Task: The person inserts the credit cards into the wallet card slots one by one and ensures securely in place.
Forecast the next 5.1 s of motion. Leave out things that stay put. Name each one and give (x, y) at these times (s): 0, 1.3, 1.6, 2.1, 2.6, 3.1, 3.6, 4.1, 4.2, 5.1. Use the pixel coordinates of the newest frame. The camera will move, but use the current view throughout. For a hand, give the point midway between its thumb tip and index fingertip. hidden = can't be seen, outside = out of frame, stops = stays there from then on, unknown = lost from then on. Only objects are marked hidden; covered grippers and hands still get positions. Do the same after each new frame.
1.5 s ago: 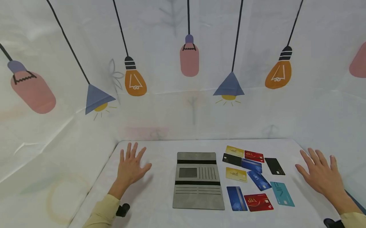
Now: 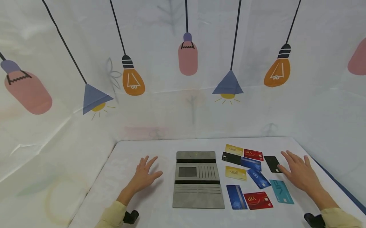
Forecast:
gold VIP card: (236, 174) (236, 174) (237, 172) (238, 173) (238, 173) (238, 172) (238, 173) (238, 172) (238, 172) (233, 166)
left hand: (159, 167) (173, 176) (174, 178) (174, 181) unknown
right hand: (284, 162) (242, 175) (243, 177) (246, 174) (247, 173) (247, 172) (247, 170) (246, 170) (246, 170) (241, 163)

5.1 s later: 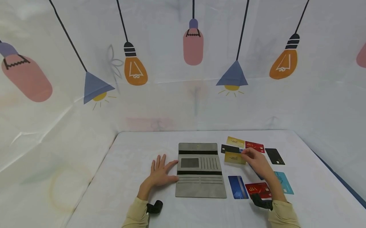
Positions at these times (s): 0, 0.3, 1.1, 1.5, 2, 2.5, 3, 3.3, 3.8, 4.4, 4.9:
gold VIP card: (235, 158) (228, 157) (209, 163) (198, 165) (192, 168) (191, 170) (191, 170) stops
right hand: (243, 156) (236, 155) (216, 160) (204, 163) (198, 165) (197, 167) (197, 168) (196, 167) (195, 168) (193, 171) (193, 173)

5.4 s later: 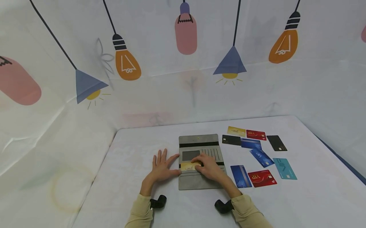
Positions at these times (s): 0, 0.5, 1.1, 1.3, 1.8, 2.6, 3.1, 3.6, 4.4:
right hand: (194, 167) (194, 168) (194, 169) (195, 170) (197, 171) (197, 175) (196, 174) (207, 160) (246, 144)

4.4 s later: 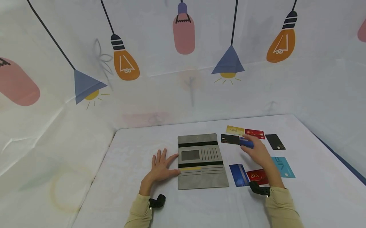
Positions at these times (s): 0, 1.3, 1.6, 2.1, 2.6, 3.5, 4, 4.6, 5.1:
blue VIP card: hidden (261, 155) (261, 154) (262, 154) (263, 152) (269, 146) (272, 139) (250, 139) (229, 145)
right hand: (245, 143) (265, 156) (266, 155) (266, 154) (269, 150) (276, 141) (281, 135) (256, 135) (233, 141)

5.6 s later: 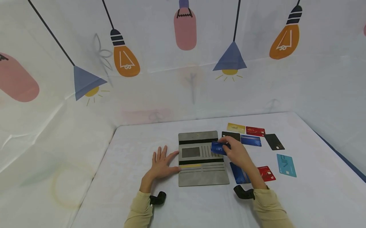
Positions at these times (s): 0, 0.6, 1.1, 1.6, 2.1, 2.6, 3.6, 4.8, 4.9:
blue VIP card: (221, 149) (214, 156) (212, 159) stops
right hand: (223, 145) (215, 153) (212, 156) (210, 157) (210, 156) (210, 155) (211, 155) (209, 165) (208, 167)

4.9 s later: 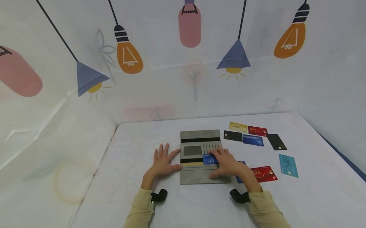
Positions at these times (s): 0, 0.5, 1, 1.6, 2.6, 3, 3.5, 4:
open gray wallet: (203, 156) (203, 156) (203, 156) (202, 156) (201, 153) (201, 152) (203, 147) (204, 147)

